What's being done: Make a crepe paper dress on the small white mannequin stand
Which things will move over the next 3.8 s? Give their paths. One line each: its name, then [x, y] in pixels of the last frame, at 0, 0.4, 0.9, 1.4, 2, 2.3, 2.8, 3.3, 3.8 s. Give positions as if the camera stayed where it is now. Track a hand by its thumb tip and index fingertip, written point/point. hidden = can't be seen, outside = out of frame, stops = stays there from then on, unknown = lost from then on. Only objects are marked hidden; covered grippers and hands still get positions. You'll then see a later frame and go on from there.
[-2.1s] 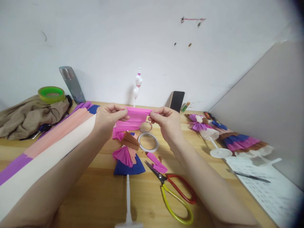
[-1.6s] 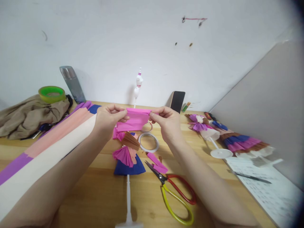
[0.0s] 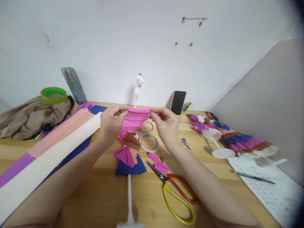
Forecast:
pink crepe paper sheet: [135, 118] [135, 118] [135, 118] [135, 118] [136, 118] [139, 119] [140, 124] stops
left hand: [125, 111]/[130, 110] [129, 112]/[128, 106] [127, 111]/[129, 108] [125, 110]/[128, 110] [127, 112]/[130, 107] [128, 114]/[131, 108] [139, 118]/[138, 120] [136, 116]/[137, 119] [137, 116]/[138, 117]
right hand: [151, 113]/[149, 111] [151, 112]/[150, 111] [151, 112]/[151, 110] [151, 112]/[151, 111] [152, 112]/[154, 110] [152, 112]/[154, 112] [145, 120]/[143, 124] [149, 118]/[147, 121] [152, 115]/[150, 117]

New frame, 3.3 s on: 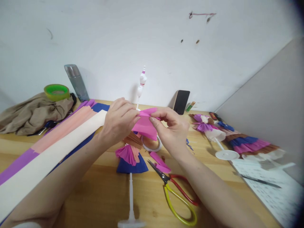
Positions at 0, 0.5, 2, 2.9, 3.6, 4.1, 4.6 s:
left hand: [139, 114]/[140, 118] [140, 114]/[142, 115] [133, 111]/[135, 111] [136, 113]/[136, 110] [128, 112]/[132, 119] [138, 120]/[134, 120] [133, 114]/[130, 116]
right hand: [152, 116]/[151, 119] [155, 114]/[154, 116] [158, 110]/[160, 109] [157, 110]/[159, 110] [155, 112]/[156, 112] stops

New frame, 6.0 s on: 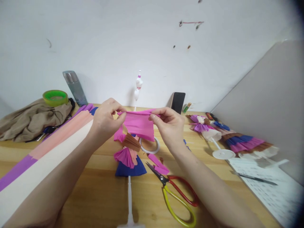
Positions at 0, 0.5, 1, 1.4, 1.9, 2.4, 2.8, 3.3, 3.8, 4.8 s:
pink crepe paper sheet: [139, 124] [139, 123] [140, 121] [138, 123] [138, 121] stops
left hand: [123, 112]/[124, 115] [130, 114]/[126, 115] [131, 114]/[126, 114] [131, 115]/[126, 114] [131, 115]/[126, 114] [130, 116]/[127, 115] [130, 115]/[127, 115] [130, 114]/[128, 113] [128, 113]/[126, 111] [129, 116]/[126, 113]
right hand: [150, 115]/[151, 114] [150, 113]/[153, 113] [150, 115]/[153, 116] [148, 118]/[152, 119] [148, 118]/[152, 121] [147, 117]/[150, 117] [145, 118]/[147, 117] [146, 117]/[148, 118] [149, 116]/[153, 117] [150, 116]/[153, 117]

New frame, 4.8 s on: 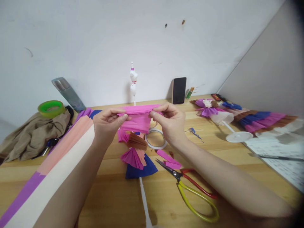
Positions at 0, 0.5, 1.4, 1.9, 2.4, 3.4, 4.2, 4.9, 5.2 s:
right hand: [150, 112]/[155, 113] [150, 113]/[154, 114] [150, 112]/[155, 111] [150, 112]/[149, 107] [149, 112]/[152, 111] [150, 113]/[155, 112] [149, 112]/[147, 110] [149, 114]/[154, 116] [149, 115]/[154, 117]

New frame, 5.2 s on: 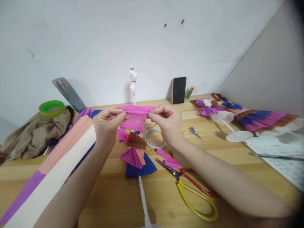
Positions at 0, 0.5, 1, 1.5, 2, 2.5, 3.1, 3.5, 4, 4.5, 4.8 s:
left hand: [126, 113]/[123, 113] [126, 113]/[123, 112] [125, 113]/[124, 112] [123, 113]/[127, 108] [122, 113]/[126, 111] [126, 113]/[123, 112] [127, 114]/[123, 114] [126, 113]/[124, 109] [123, 112]/[125, 109] [126, 112]/[121, 112] [127, 113]/[123, 113]
right hand: [148, 114]/[153, 116] [148, 114]/[153, 115] [149, 113]/[153, 114] [149, 112]/[148, 109] [150, 112]/[147, 109] [149, 111]/[153, 112] [150, 114]/[155, 116] [150, 113]/[154, 114] [149, 112]/[146, 107] [148, 112]/[151, 111] [150, 113]/[153, 114]

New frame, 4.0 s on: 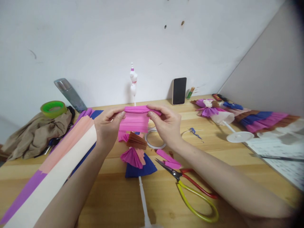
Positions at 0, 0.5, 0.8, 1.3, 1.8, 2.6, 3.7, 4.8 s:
right hand: [149, 112]/[146, 107] [148, 112]/[151, 112] [150, 113]/[153, 115] [149, 114]/[153, 115] [149, 114]/[153, 115] [150, 112]/[145, 109] stops

